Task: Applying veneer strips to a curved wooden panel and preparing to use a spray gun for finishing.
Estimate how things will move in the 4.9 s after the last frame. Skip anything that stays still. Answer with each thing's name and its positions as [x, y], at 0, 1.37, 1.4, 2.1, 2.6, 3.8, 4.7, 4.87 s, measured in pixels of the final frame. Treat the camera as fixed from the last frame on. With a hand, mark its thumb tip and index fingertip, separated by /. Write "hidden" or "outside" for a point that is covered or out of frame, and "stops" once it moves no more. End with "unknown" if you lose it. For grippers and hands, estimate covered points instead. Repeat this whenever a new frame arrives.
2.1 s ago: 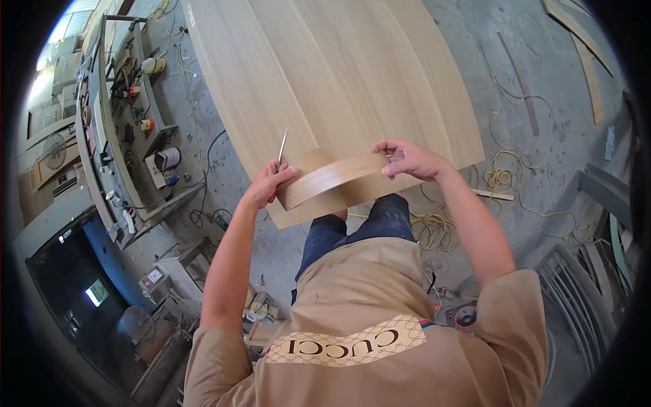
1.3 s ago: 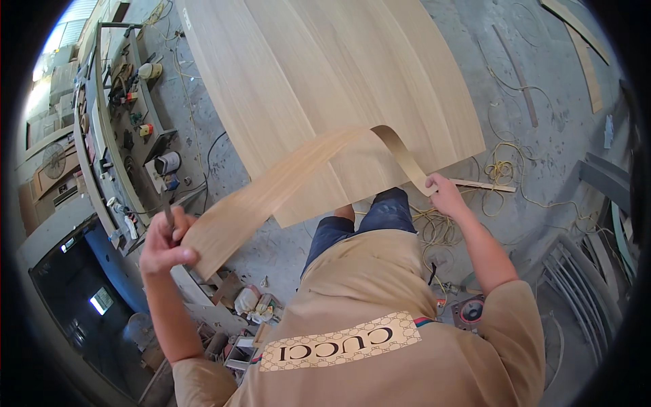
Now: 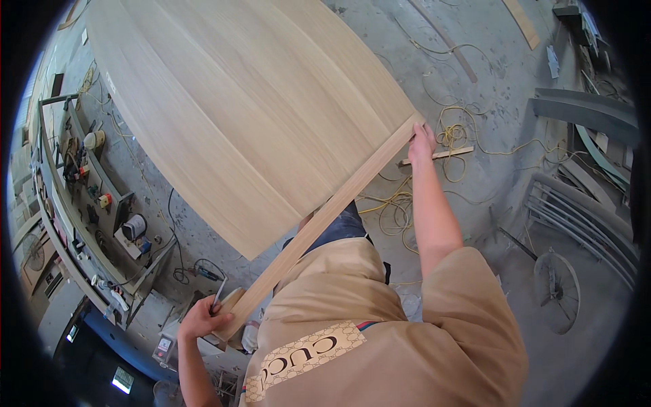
roll of wood veneer edge banding: [230, 308] [230, 272] [231, 270] [239, 264] [230, 262] [242, 265] [238, 277] [236, 278]
red-handled scissors: [218, 300] [221, 267] [222, 265] [235, 258] [230, 258] [232, 258] [226, 268] [224, 267]
left hand: [233, 319]/[211, 314] [235, 281]/[224, 278] [236, 278]/[225, 276] [247, 270]/[236, 269] [241, 270]/[228, 271] [247, 260]/[234, 270] [245, 275]/[227, 287] [245, 274]/[226, 287]
right hand: [416, 122]/[419, 119] [435, 108]/[436, 115] [436, 107]/[436, 113] [436, 112]/[442, 110] [428, 116]/[439, 114] [432, 108]/[433, 115] [225, 261]/[233, 263] [222, 259]/[229, 262]

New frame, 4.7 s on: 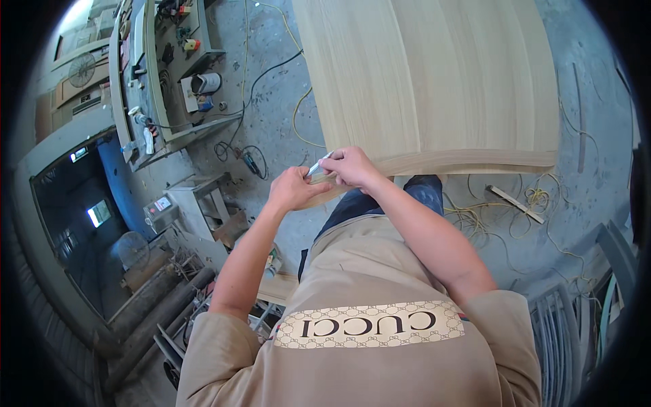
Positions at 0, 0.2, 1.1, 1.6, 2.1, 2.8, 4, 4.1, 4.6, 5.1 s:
roll of wood veneer edge banding: [320, 186] [320, 186] [331, 170] [338, 161] [335, 160] [339, 154] [341, 147] [341, 147] [346, 145] [349, 145]
red-handled scissors: [314, 169] [314, 167] [322, 152] [322, 149] [308, 170] [315, 205] [379, 180] [380, 180] [379, 175] [381, 174]
left hand: [331, 189]/[300, 189] [333, 188]/[300, 188] [345, 166]/[317, 169] [348, 162]/[318, 166] [352, 152]/[332, 149] [354, 142]/[324, 143] [355, 137]/[323, 138] [357, 137]/[324, 137] [363, 140]/[325, 141] [367, 139]/[328, 140]
right hand: [321, 162]/[325, 168] [321, 158]/[322, 165] [301, 186]/[293, 188] [308, 181]/[296, 184] [305, 193]/[300, 200] [319, 220]/[313, 208] [371, 199]/[371, 192] [371, 198]/[371, 190] [368, 191]/[369, 185] [371, 187]/[371, 181]

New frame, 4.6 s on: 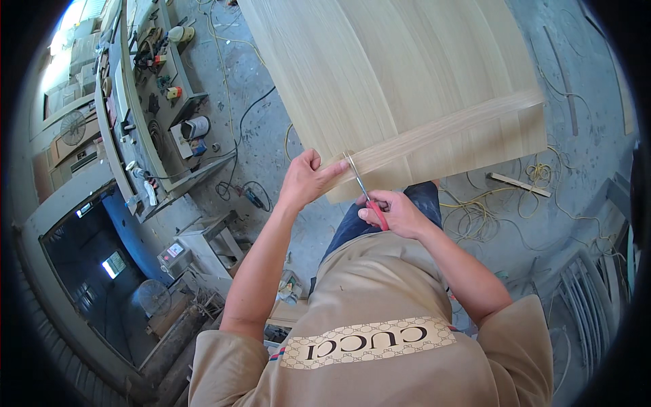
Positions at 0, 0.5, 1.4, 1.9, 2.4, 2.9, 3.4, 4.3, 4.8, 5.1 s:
roll of wood veneer edge banding: [331, 175] [333, 174] [338, 184] [308, 201] [304, 199] [294, 206] [294, 226] [365, 132] [351, 143] [351, 143]
red-handled scissors: [368, 196] [370, 196] [370, 197] [333, 202] [330, 201] [396, 173] [411, 163] [484, 217] [468, 222] [482, 177]
curled length of veneer strip: hidden hidden hidden hidden [424, 136] [528, 110] stops
left hand: [346, 166]/[311, 175] [350, 165]/[313, 174] [353, 172]/[320, 180] [319, 185]/[295, 194] [317, 183]/[294, 188] [294, 194]/[277, 202] [282, 215]/[277, 226] [332, 130]/[347, 130] [400, 146]/[400, 134] [487, 179]/[491, 172]
right hand: [360, 215]/[360, 208] [361, 211]/[362, 204] [365, 213]/[367, 214] [327, 218]/[332, 219] [326, 213]/[332, 218] [397, 176]/[408, 161] [401, 173]/[408, 156] [472, 218]/[486, 210] [450, 233]/[472, 214] [473, 205]/[485, 176]

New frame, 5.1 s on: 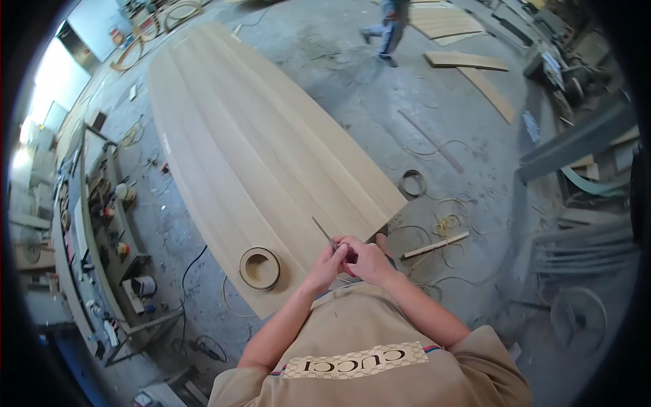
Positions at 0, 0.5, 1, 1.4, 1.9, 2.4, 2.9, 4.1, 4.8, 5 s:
roll of wood veneer edge banding: [260, 269] [260, 269] [260, 269] [260, 269] [260, 269] [260, 269] [260, 269] [293, 248] [374, 188] [377, 186]
red-handled scissors: [334, 244] [323, 204] [288, 186] [300, 183] [313, 179] [319, 175] stops
curled length of veneer strip: [412, 184] [412, 184] [412, 184] [412, 184] [397, 168] [358, 168] [291, 199] [264, 209] stops
left hand: [342, 245]/[349, 241] [327, 208]/[326, 209] [291, 188]/[283, 191] [299, 191]/[287, 188] [313, 186]/[309, 184] [324, 196]/[309, 192] [269, 290]/[257, 291] [317, 254]/[300, 251] [354, 205]/[363, 192] [363, 202]/[367, 191]
right hand: [339, 264]/[339, 243] [407, 196]/[403, 197] [410, 208]/[411, 210] [399, 200]/[403, 198] [406, 173]/[403, 170] [378, 184]/[370, 183] [311, 224]/[301, 227] [416, 243]/[414, 241] [374, 176]/[369, 175] [376, 175]/[372, 179]

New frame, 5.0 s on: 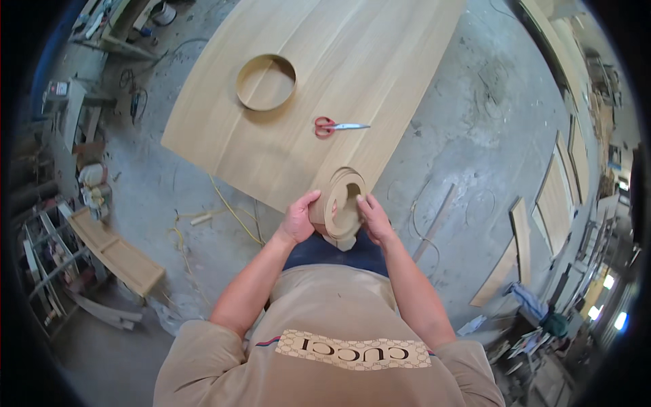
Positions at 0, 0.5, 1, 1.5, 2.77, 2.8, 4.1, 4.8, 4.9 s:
roll of wood veneer edge banding: [341, 205] [338, 186] [348, 177] [352, 177] [377, 132] [377, 131] [393, 101] [439, 17] [442, 11]
left hand: [315, 195]/[332, 194] [355, 210]/[349, 204] [340, 208]/[326, 198] [348, 197]/[338, 197] [338, 232]/[338, 223] [337, 232]/[336, 224] [334, 240]/[332, 240] [329, 253]/[326, 251] [328, 257]/[326, 255]
right hand: [356, 198]/[355, 191] [399, 190]/[394, 190] [410, 184]/[406, 180] [340, 170]/[323, 166] [392, 126]/[390, 111] [393, 126]/[393, 111] [401, 87]/[397, 70] [446, 14]/[454, 8] [448, 8]/[456, 4]

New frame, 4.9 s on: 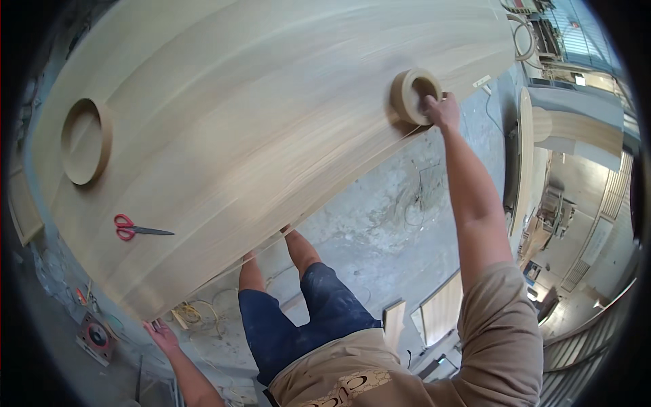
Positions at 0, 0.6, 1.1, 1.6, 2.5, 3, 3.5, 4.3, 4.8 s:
roll of wood veneer edge banding: [416, 98] [450, 86] [448, 86] [448, 86] [448, 86] [448, 86] [448, 86] [439, 76] [489, 65]
left hand: [141, 323]/[144, 315] [139, 326]/[142, 319] [144, 321]/[143, 316] [143, 314]/[145, 310] [140, 314]/[145, 302] [291, 217]/[312, 204] [271, 208]/[271, 188] [247, 224]/[254, 203] [239, 236]/[247, 223]
right hand: [429, 97]/[444, 96] [461, 86]/[455, 101] [391, 147]/[384, 148] [357, 168]/[342, 169] [362, 156]/[336, 151] [335, 172]/[306, 178] [349, 175]/[335, 194] [453, 69]/[453, 61] [497, 67]/[498, 69]

